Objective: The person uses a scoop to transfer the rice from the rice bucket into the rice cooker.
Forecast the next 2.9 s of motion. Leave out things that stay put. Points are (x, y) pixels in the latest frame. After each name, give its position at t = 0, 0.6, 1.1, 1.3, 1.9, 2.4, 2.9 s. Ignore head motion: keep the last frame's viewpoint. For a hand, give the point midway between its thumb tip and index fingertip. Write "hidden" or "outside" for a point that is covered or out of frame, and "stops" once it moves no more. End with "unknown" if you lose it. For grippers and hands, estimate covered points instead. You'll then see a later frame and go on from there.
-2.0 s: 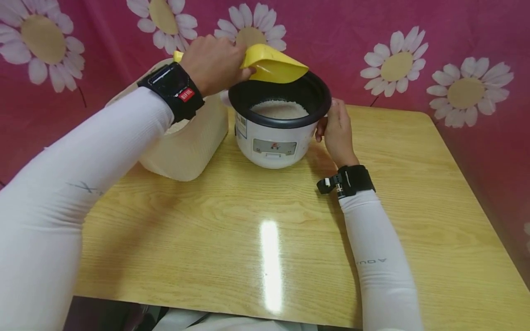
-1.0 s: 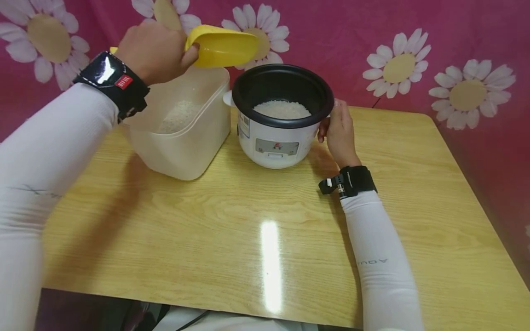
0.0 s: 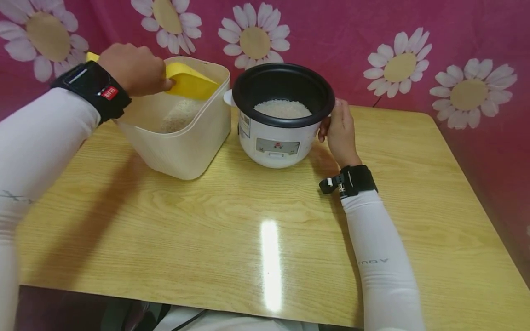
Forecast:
yellow plastic scoop: (181, 80) (180, 83) (185, 92) (184, 91) (185, 103) (182, 111) (172, 118)
left hand: (170, 87) (173, 86) (178, 95) (174, 93) (180, 98) (178, 103) (164, 119)

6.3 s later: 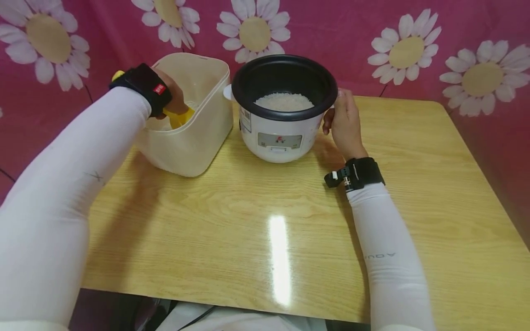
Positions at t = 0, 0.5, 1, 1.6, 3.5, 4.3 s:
yellow plastic scoop: hidden (176, 117) (176, 118) (176, 119) (182, 107) (175, 93)

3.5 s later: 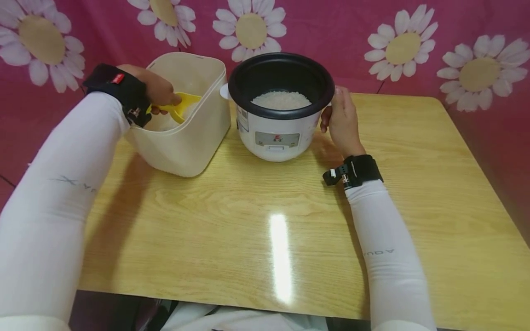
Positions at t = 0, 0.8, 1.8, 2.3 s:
yellow plastic scoop: (179, 106) (171, 92) (163, 79) hidden
left hand: (186, 107) (173, 97) (162, 86) unknown

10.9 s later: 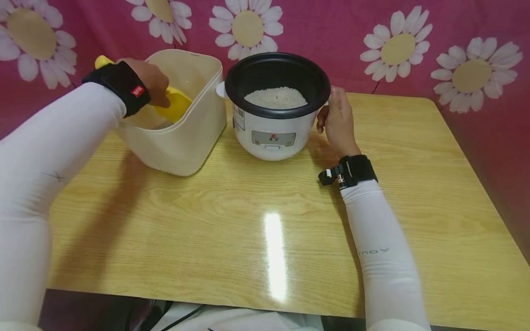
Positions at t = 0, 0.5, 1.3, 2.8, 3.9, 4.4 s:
yellow plastic scoop: (171, 101) (168, 107) (164, 114) (162, 121) (169, 118) (169, 118)
left hand: (171, 107) (169, 111) (165, 122) (157, 134) (166, 133) (164, 131)

